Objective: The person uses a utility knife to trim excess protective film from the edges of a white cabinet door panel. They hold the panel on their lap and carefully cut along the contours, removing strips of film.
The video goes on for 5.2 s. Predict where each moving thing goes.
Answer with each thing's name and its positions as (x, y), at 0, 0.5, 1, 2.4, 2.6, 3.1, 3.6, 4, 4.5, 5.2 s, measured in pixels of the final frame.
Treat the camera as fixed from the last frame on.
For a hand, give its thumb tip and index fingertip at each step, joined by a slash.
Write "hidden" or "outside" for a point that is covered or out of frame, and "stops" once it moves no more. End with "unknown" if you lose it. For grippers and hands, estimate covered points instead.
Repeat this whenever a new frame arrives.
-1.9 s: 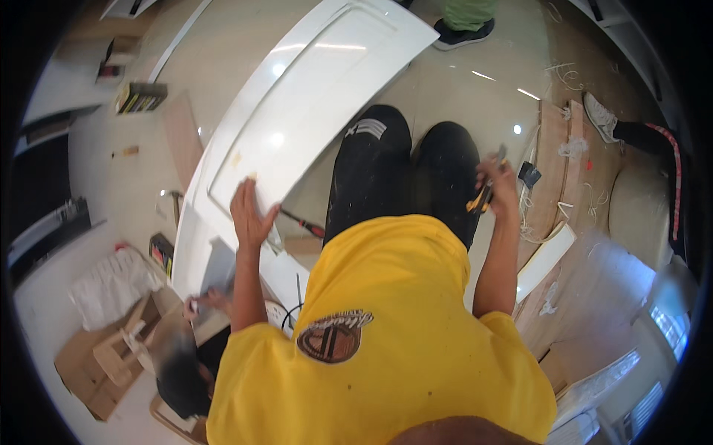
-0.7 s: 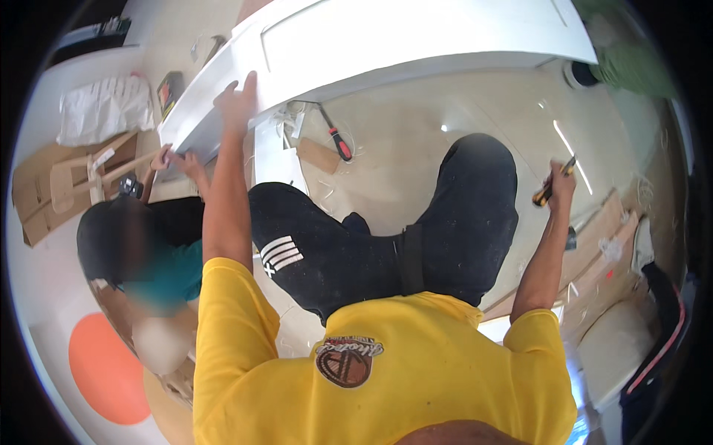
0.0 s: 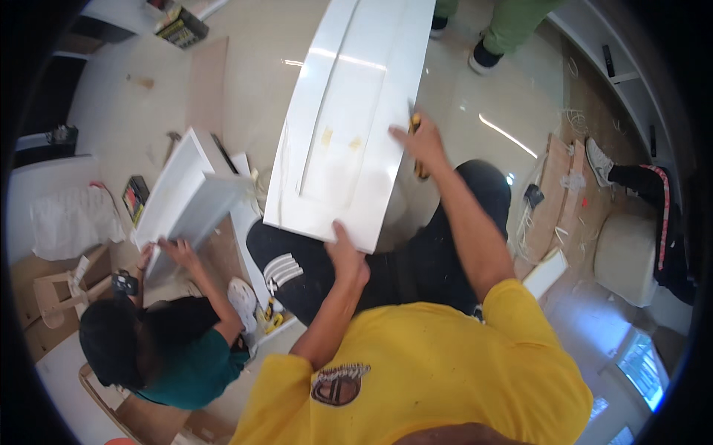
white cabinet door panel: (351, 95) (378, 101) (415, 103) (375, 69) (370, 58) (370, 60) (375, 62) (365, 68) (369, 72) (376, 72)
yellow and black utility knife: (418, 142) (475, 167) (531, 170) (392, 20) (362, 5) (349, 4) (379, 17) (386, 12) (380, 7) (400, 89)
left hand: (339, 221)/(344, 217) (335, 150)/(323, 145) (419, 150)/(420, 154) (346, 43)/(331, 27) (347, 38)/(332, 25) (337, 32)/(328, 26) (337, 26)/(332, 32) (359, 26)/(352, 25) (362, 27)/(350, 26) (331, 24)/(331, 27)
right hand: (389, 128)/(412, 105) (449, 160)/(463, 162) (512, 167)/(521, 175) (384, 22)/(391, 26) (358, 7)/(363, 8) (347, 8)/(349, 7) (364, 36)/(381, 18) (372, 32)/(389, 18) (372, 27)/(387, 16) (409, 95)/(385, 66)

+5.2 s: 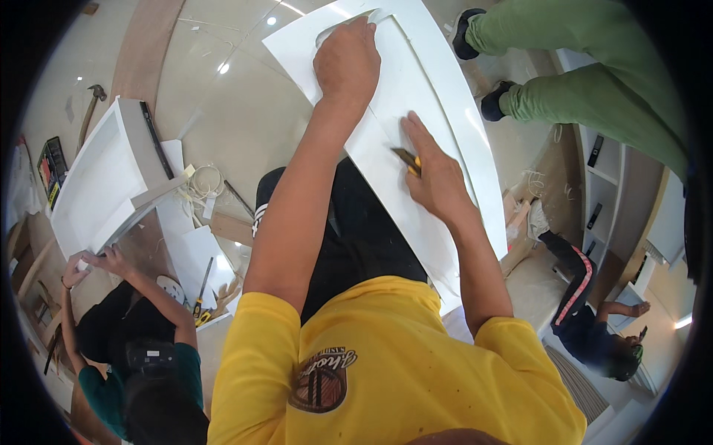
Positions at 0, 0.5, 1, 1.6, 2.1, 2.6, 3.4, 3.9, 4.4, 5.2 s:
yellow and black utility knife: (412, 162) (424, 151) (439, 36) (413, 14) (414, 15) (414, 15) (409, 12) hidden hidden hidden
left hand: (371, 27)/(365, 24) (370, 51)/(362, 38) (376, 25)/(363, 36) stops
right hand: (417, 172)/(409, 122) (406, 158)/(412, 116) (432, 44)/(435, 34) (412, 16)/(409, 12) (412, 15)/(409, 11) (412, 16)/(408, 11) (411, 15)/(405, 8) (410, 8)/(404, 4) (404, 4)/(402, 1) (412, 3)/(405, 4)

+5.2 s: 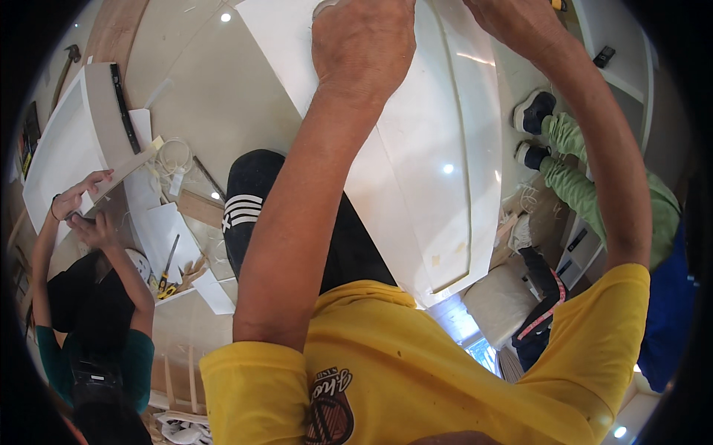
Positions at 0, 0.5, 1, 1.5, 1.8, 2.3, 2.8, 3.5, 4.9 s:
left hand: (405, 3)/(386, 18) (410, 5)/(390, 19) (405, 3)/(388, 20) (404, 2)/(386, 18) (404, 3)/(386, 19) (405, 6)/(386, 23) (413, 9)/(393, 25) (414, 11)/(400, 25) (406, 11)/(392, 26)
right hand: outside outside outside outside outside/(453, 2) outside/(455, 2) outside (453, 2)/(455, 4) (447, 0)/(454, 5)

